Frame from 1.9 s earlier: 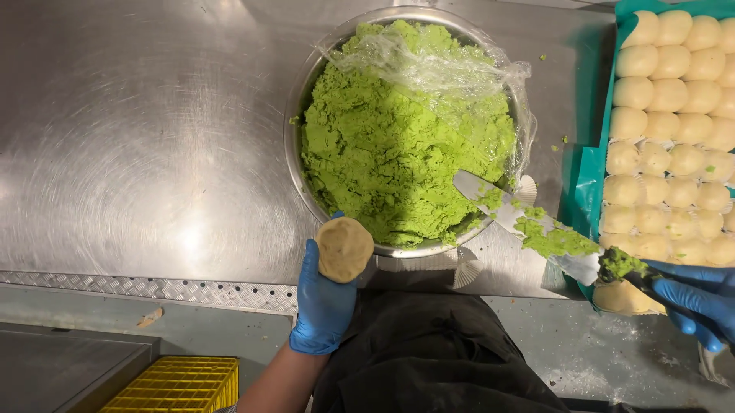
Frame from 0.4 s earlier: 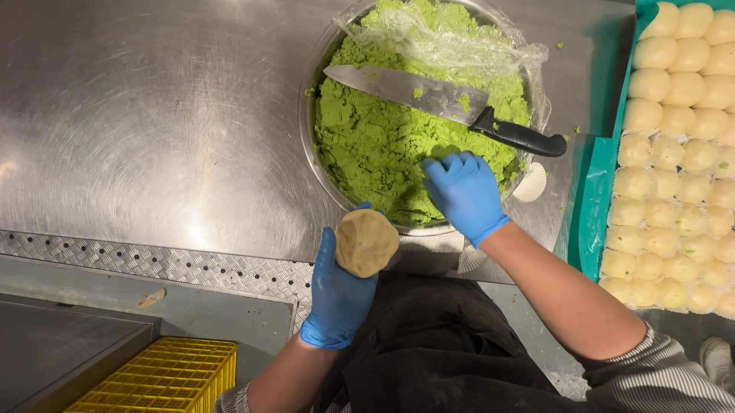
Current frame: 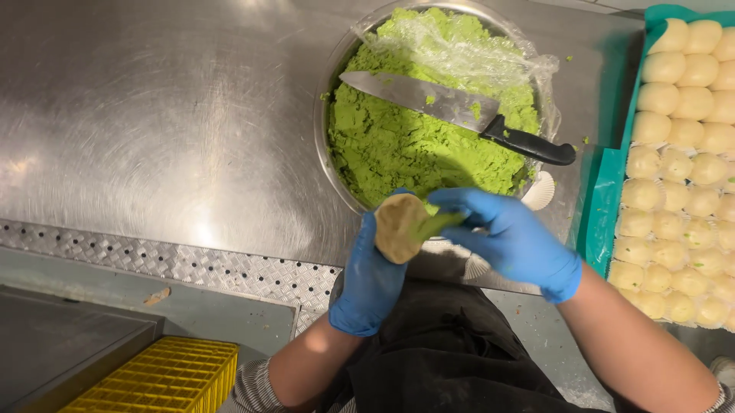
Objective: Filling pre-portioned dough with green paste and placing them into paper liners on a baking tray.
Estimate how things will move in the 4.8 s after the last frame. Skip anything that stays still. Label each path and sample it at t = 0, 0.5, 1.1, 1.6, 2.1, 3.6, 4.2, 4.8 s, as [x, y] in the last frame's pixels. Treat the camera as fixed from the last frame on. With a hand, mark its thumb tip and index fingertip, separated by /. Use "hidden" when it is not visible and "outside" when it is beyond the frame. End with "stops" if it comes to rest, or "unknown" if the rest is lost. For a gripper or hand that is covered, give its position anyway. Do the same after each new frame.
dough piece: [400, 228] [411, 236] [417, 228] [432, 243] [454, 260] [480, 305] [510, 318] [590, 367]
lump of green paste: [436, 224] [421, 234] [421, 226] [434, 240] [456, 259] [480, 302] [514, 321] [588, 383]
left hand: [386, 225]/[405, 206] [401, 231]/[419, 198] [390, 220]/[420, 198] [412, 233]/[441, 207] [444, 254]/[475, 231] [496, 322]/[517, 284] [522, 329]/[544, 303] [613, 384]/[628, 363]
right hand: [448, 238]/[434, 202] [435, 238]/[428, 215] [472, 284]/[463, 211] [473, 301]/[469, 277] [503, 295]/[498, 275] [518, 318]/[526, 309] [545, 316]/[542, 311] [599, 399]/[619, 366]

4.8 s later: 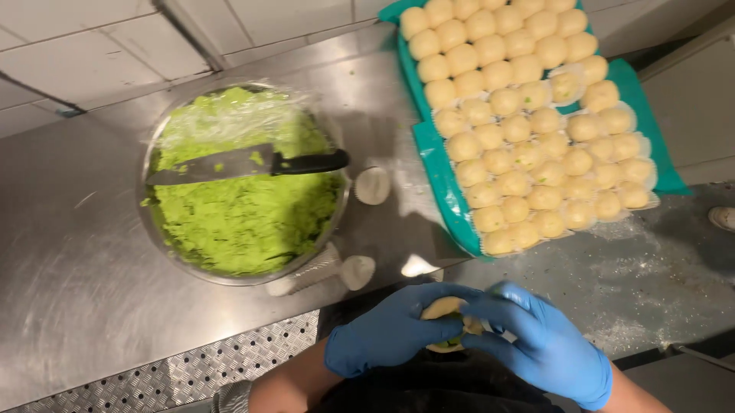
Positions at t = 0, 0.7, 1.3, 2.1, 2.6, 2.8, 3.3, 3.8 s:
dough piece: [448, 322] [558, 279] [580, 290] [590, 295] [576, 263] [584, 282] [600, 281] [592, 296]
lump of green paste: [451, 337] [564, 282] [580, 284] hidden hidden hidden [603, 285] hidden
left hand: [459, 329]/[476, 301] [580, 274]/[578, 245] [598, 286]/[602, 258] [605, 288]/[613, 263] [595, 267]/[595, 236] [592, 283]/[595, 254] [620, 270]/[617, 244] [562, 220]/[608, 214]
right hand: [472, 346]/[471, 309] [585, 282]/[577, 268] [590, 287]/[591, 277] [603, 311]/[601, 291] [594, 275]/[595, 261] [602, 308]/[598, 289] [600, 296]/[601, 257] [602, 325]/[610, 300]

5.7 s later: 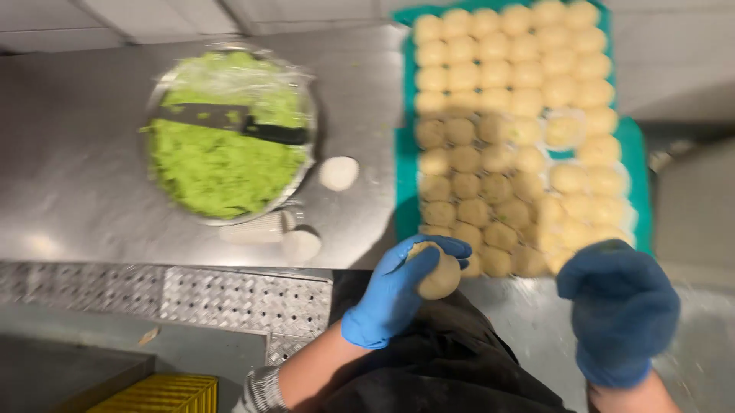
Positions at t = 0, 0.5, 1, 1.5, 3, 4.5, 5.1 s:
dough piece: [435, 271] [387, 268] [374, 279] [438, 283] [444, 261] [479, 294] [446, 324]
left hand: [439, 258]/[458, 253] [359, 249]/[381, 251] [354, 259]/[383, 261] [408, 236]/[466, 224] [403, 209]/[451, 231] [441, 234]/[507, 225] [370, 245]/[477, 202]

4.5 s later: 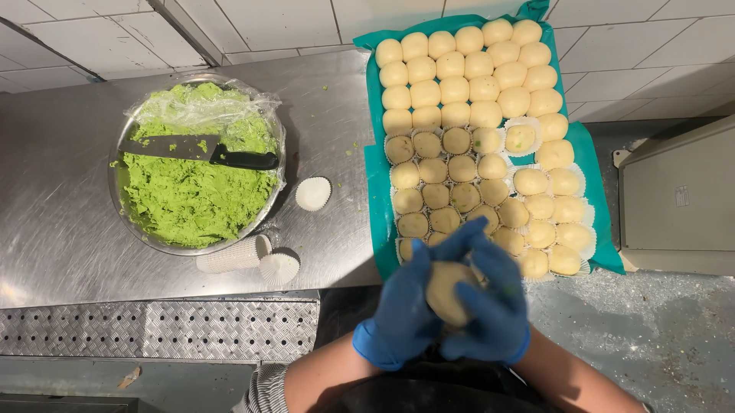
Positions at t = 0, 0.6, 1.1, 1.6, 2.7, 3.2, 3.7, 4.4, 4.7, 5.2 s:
dough piece: [451, 293] [422, 325] [386, 307] [354, 263] [374, 195] hidden hidden [366, 223] [373, 236] [422, 222]
small stack of white paper liners: [312, 193] [312, 193] [312, 193] [312, 193] [347, 190] [355, 194] [346, 210] [309, 185] stops
single white paper liner: hidden hidden hidden hidden hidden hidden hidden [329, 227] [332, 228] [405, 226]
left hand: [411, 238]/[473, 225] [342, 254]/[443, 205] [317, 246]/[417, 197] [283, 218]/[368, 184] [354, 196]/[350, 198] [356, 203]/[353, 203] [349, 212]/[354, 204] [316, 217]/[325, 206] [319, 221]/[326, 209] [393, 222]/[408, 213]
right hand: [457, 333]/[470, 271] [415, 354]/[405, 338] [385, 332]/[383, 300] [339, 298]/[340, 253] [361, 202]/[355, 177] [370, 208]/[366, 193] [361, 206]/[363, 199] [363, 219]/[365, 202] [369, 247]/[375, 226] [427, 227]/[424, 205]

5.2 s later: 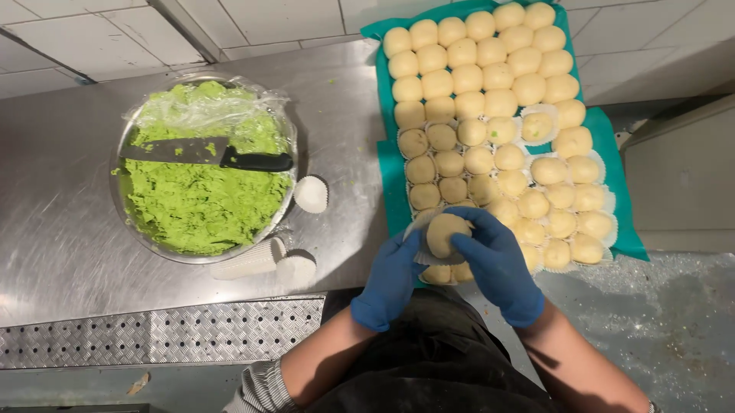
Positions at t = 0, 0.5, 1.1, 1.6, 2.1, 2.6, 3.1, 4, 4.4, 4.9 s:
dough piece: [447, 235] [456, 256] [642, 248] [712, 220] [571, 153] [540, 165] hidden hidden hidden hidden
single white paper liner: [427, 237] [456, 266] [641, 258] [711, 229] [569, 160] [537, 171] hidden hidden hidden hidden
dough piece: [570, 114] [570, 114] [570, 114] [570, 114] [570, 114] [570, 114] [570, 114] [570, 125] [572, 129] [650, 123]
dough piece: [572, 142] [572, 142] [572, 142] [572, 142] hidden hidden hidden hidden hidden [619, 146]
left hand: [415, 234]/[429, 223] [443, 248]/[457, 234] [563, 193]/[554, 171] [572, 188]/[550, 171] [562, 205]/[561, 179] [575, 210]/[557, 182] [559, 177]/[558, 143] [548, 175]/[542, 145] [549, 176]/[543, 146] [554, 172]/[546, 145]
right hand: [454, 241]/[448, 217] [468, 270]/[489, 228] [664, 256]/[652, 235] outside/[727, 202] [579, 149]/[577, 137] [548, 168]/[544, 154] [570, 142]/[581, 122] [552, 142]/[573, 131] [556, 142]/[578, 127] [661, 126]/[649, 123]

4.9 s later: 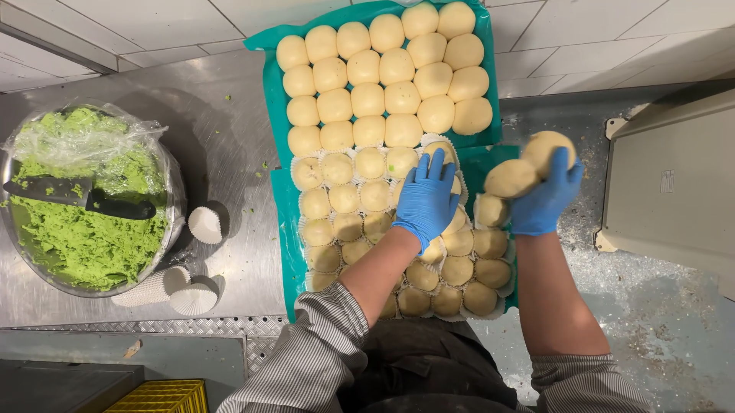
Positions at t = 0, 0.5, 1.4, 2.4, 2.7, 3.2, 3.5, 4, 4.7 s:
dough piece: [548, 153] [591, 156] [421, 246] [180, 340] [163, 357] [144, 361] [132, 352] [108, 344] [160, 345]
dough piece: [511, 178] [554, 186] [268, 203] [181, 178] stops
left hand: [456, 196]/[450, 165] [502, 213]/[496, 188] [269, 201]/[262, 182] [169, 325]/[198, 298] [152, 344]/[174, 317] [135, 352]/[156, 321] [102, 340]/[138, 313] [47, 369]/[33, 295] [151, 340]/[164, 310]
right hand: [565, 154]/[559, 146] [623, 162]/[591, 144] [428, 269]/[453, 252] [260, 177]/[263, 167] [286, 165]/[288, 163] [251, 216]/[252, 212] [207, 270]/[188, 255] [171, 324]/[165, 297] [164, 348]/[161, 322]

